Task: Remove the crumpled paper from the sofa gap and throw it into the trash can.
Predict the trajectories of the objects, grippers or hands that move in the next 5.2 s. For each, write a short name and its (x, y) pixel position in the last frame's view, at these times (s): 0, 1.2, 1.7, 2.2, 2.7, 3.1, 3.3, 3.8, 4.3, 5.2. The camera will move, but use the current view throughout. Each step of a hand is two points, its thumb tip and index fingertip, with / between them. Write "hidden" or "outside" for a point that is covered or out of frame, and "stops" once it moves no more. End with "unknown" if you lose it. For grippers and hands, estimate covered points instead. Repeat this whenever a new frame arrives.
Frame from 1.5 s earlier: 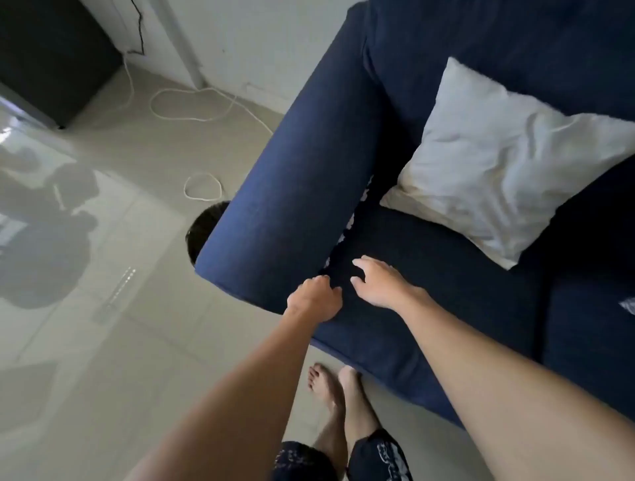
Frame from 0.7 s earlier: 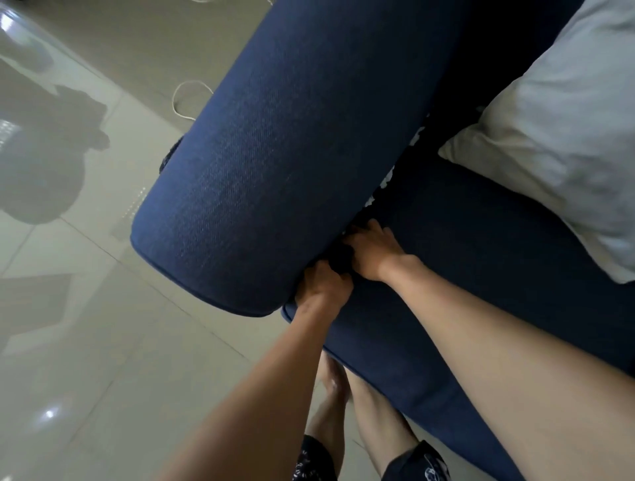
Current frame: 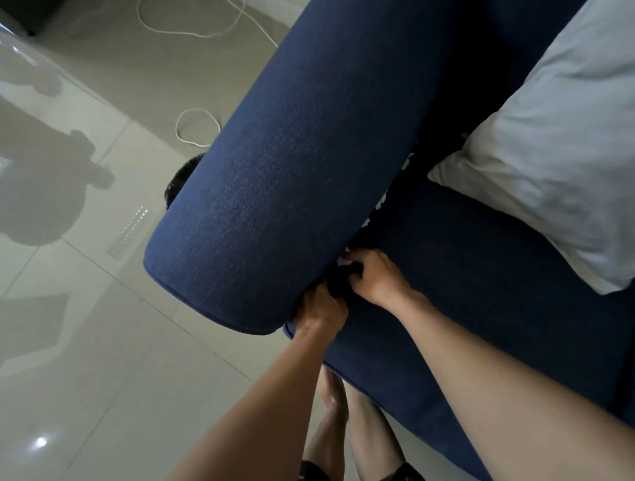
crumpled white paper: (319, 288) (350, 112) (100, 117) (136, 164) hidden hidden hidden hidden hidden hidden
crumpled white paper: (344, 260) (404, 111) (179, 93) (155, 164) hidden hidden hidden hidden hidden hidden
crumpled white paper: (365, 223) (365, 223) (365, 223) (365, 223) (365, 223) (365, 223) (365, 223) (365, 223) (368, 220) (383, 57)
crumpled white paper: (381, 201) (381, 201) (381, 201) (381, 201) (381, 201) (381, 201) (381, 201) (381, 201) (383, 196) (471, 34)
left hand: (338, 297)/(327, 282) (334, 120)/(338, 112) (103, 136)/(117, 126) (122, 162)/(126, 160) (195, 83)/(187, 86) (392, 164)/(364, 141) (406, 238)/(383, 210) (385, 245)/(366, 218) (386, 239)/(364, 212) (389, 49)/(373, 41)
right hand: (354, 272)/(340, 255) (400, 104)/(405, 115) (175, 88)/(179, 89) (164, 136)/(170, 120) (238, 64)/(256, 43) (440, 156)/(447, 125) (431, 205)/(431, 180) (400, 216)/(384, 195) (384, 214)/(369, 200) (471, 24)/(461, 41)

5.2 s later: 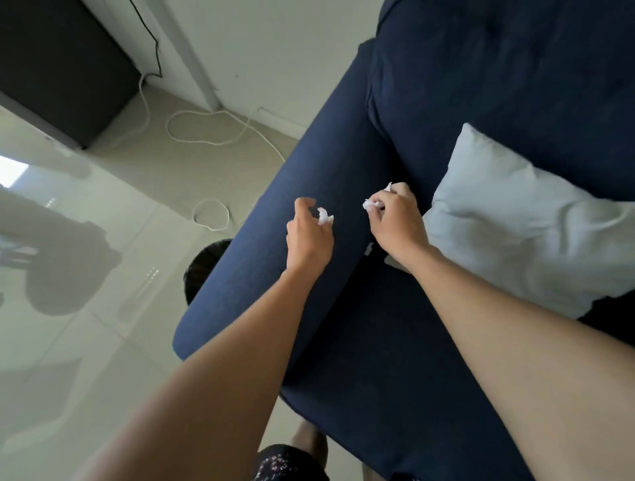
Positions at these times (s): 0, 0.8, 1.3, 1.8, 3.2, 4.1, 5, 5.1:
crumpled white paper: (324, 216) (139, 238) (166, 258) hidden hidden hidden hidden hidden
crumpled white paper: (374, 202) (157, 226) (162, 251) hidden hidden hidden hidden hidden
crumpled white paper: (368, 249) (368, 249) (368, 249) (368, 249) (368, 249) (373, 255) (311, 158) (281, 160)
crumpled white paper: (377, 229) (377, 229) (377, 229) (377, 229) (377, 229) (390, 223) (349, 149) (317, 151)
left hand: (326, 214)/(318, 208) (149, 243)/(153, 243) (151, 254)/(152, 247) (265, 193)/(261, 188) (378, 264)/(371, 242) (377, 265)/(376, 261) (293, 169)/(290, 182) (264, 167)/(269, 172)
right hand: (371, 200)/(371, 204) (179, 233)/(179, 235) (187, 230)/(185, 223) (312, 182)/(321, 161) (380, 237)/(375, 237) (390, 230)/(386, 228) (337, 142)/(344, 150) (304, 143)/(312, 150)

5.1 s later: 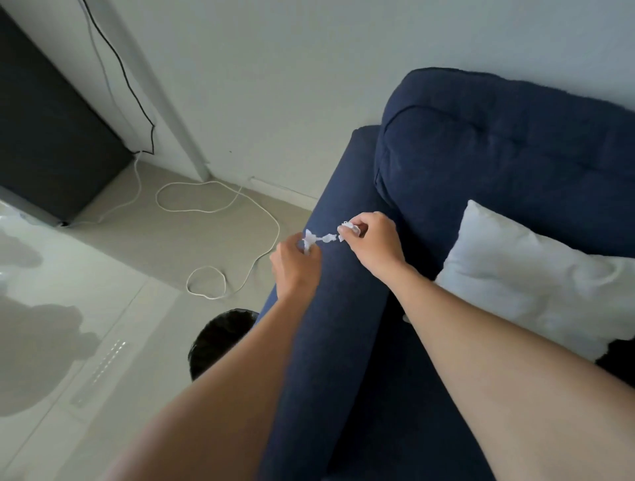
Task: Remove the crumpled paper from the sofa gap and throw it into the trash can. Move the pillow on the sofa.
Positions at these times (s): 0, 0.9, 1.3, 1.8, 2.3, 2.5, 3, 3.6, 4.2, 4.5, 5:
crumpled white paper: (316, 239) (170, 323) (183, 343) hidden hidden hidden hidden hidden hidden hidden hidden
crumpled white paper: (348, 229) (195, 304) (194, 335) hidden hidden hidden hidden hidden hidden hidden hidden
white pillow: (536, 283) (536, 283) (536, 283) (536, 283) (536, 283) (536, 283) (451, 296) (448, 352) (436, 390) (438, 403) (443, 428)
left hand: (306, 249)/(316, 255) (165, 326)/(166, 327) (169, 333)/(171, 336) (257, 244)/(248, 241) (486, 219)/(462, 211) (529, 241)/(492, 220) (546, 241)/(467, 229) (533, 366)/(476, 352) (454, 425)/(416, 389) (485, 389)/(433, 354) (482, 434)/(441, 388)
right hand: (342, 225)/(347, 230) (195, 305)/(191, 307) (204, 313)/(203, 305) (286, 243)/(289, 231) (557, 227)/(552, 215) (627, 274)/outside outside outside/(628, 417) (550, 424)/(576, 442) (535, 414)/(562, 415) (553, 472)/(574, 459)

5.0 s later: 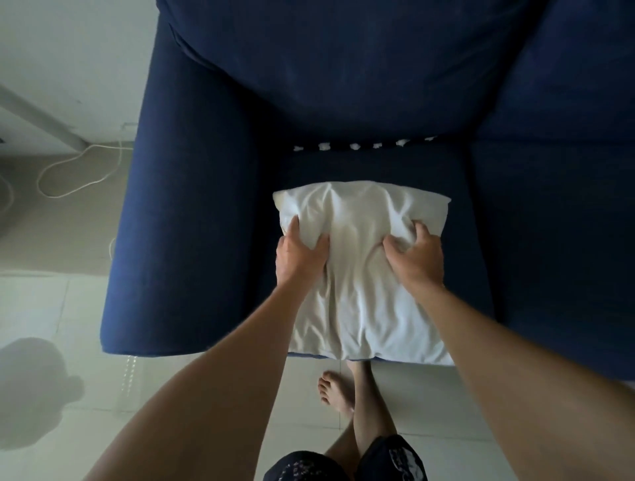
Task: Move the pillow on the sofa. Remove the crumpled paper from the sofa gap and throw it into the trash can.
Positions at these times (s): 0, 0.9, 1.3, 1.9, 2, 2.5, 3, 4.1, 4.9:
crumpled white paper: (298, 149) (298, 149) (298, 149) (298, 149) (295, 149) (294, 145) (247, 82) (16, 262) hidden
crumpled white paper: (324, 147) (324, 147) (324, 147) (324, 147) (323, 146) (321, 148) (288, 67) (32, 229) hidden
left hand: (325, 233)/(292, 215) (327, 148)/(300, 138) (298, 147)/(287, 138) (304, 157)/(305, 147) (302, 162)/(304, 151) (300, 154)/(300, 150) (247, 74)/(241, 73) (19, 259)/(22, 257) (6, 110)/(7, 113)
right hand: (389, 236)/(413, 223) (354, 148)/(384, 128) (330, 147)/(345, 131) (315, 161)/(312, 146) (318, 163)/(313, 148) (323, 153)/(320, 152) (281, 65)/(287, 62) (24, 228)/(39, 229) (6, 86)/(24, 78)

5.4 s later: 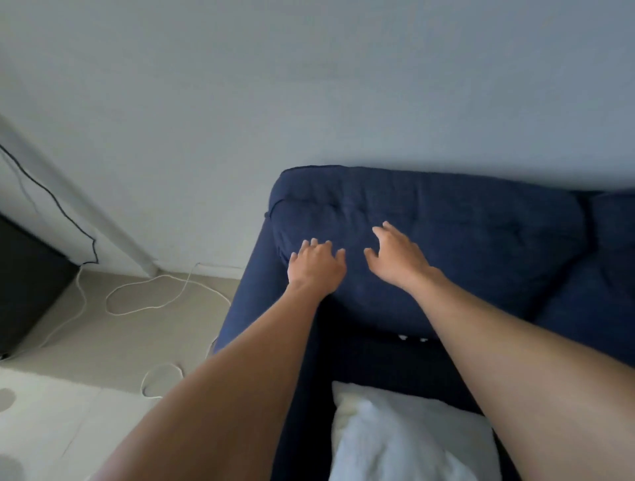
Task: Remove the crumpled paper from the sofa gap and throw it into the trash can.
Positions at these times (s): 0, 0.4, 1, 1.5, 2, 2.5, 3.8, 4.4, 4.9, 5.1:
crumpled white paper: (403, 337) (403, 337) (403, 337) (404, 339) (405, 342) (383, 325) (123, 454) hidden hidden hidden
crumpled white paper: (424, 339) (424, 339) (424, 339) (425, 345) (426, 351) (419, 327) (135, 442) hidden hidden hidden
left hand: (340, 248)/(329, 252) (408, 292)/(393, 285) (410, 347)/(407, 334) (404, 353)/(408, 335) (405, 344)/(404, 339) (386, 325)/(380, 324) (104, 448)/(105, 443) (232, 355)/(225, 344) (400, 367)/(383, 347) (421, 374)/(405, 354)
right hand: (367, 247)/(377, 226) (439, 304)/(444, 289) (430, 354)/(426, 339) (429, 356)/(419, 336) (428, 351)/(425, 348) (419, 325)/(417, 327) (146, 411)/(141, 404) (253, 344)/(257, 323) (435, 359)/(433, 336) (458, 368)/(457, 350)

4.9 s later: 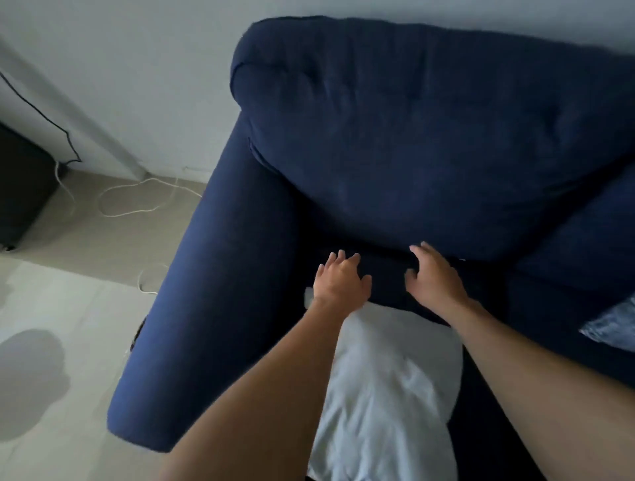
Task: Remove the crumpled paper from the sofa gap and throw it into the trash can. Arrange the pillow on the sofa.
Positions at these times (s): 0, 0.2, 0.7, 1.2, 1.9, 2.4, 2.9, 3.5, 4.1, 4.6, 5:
crumpled white paper: (462, 259) (462, 259) (462, 259) (434, 259) (433, 234) (328, 220) (131, 253) (57, 327) (86, 341) hidden hidden
crumpled white paper: hidden hidden hidden hidden (467, 234) (367, 208) (177, 239) (88, 304) (93, 331) hidden hidden
left hand: (367, 274)/(354, 254) (393, 285)/(381, 264) (436, 276)/(436, 256) (433, 277)/(439, 258) (428, 232)/(425, 230) (330, 218)/(323, 220) (133, 253)/(136, 247) (59, 327)/(64, 325) (76, 342)/(83, 334) (83, 285)/(84, 276) (191, 277)/(189, 263)
right hand: (409, 269)/(414, 245) (436, 281)/(439, 263) (463, 281)/(459, 260) (468, 273)/(456, 252) (461, 234)/(463, 227) (359, 208)/(365, 208) (176, 238)/(175, 238) (89, 300)/(88, 303) (105, 320)/(106, 312) (113, 266)/(128, 254) (229, 254)/(245, 236)

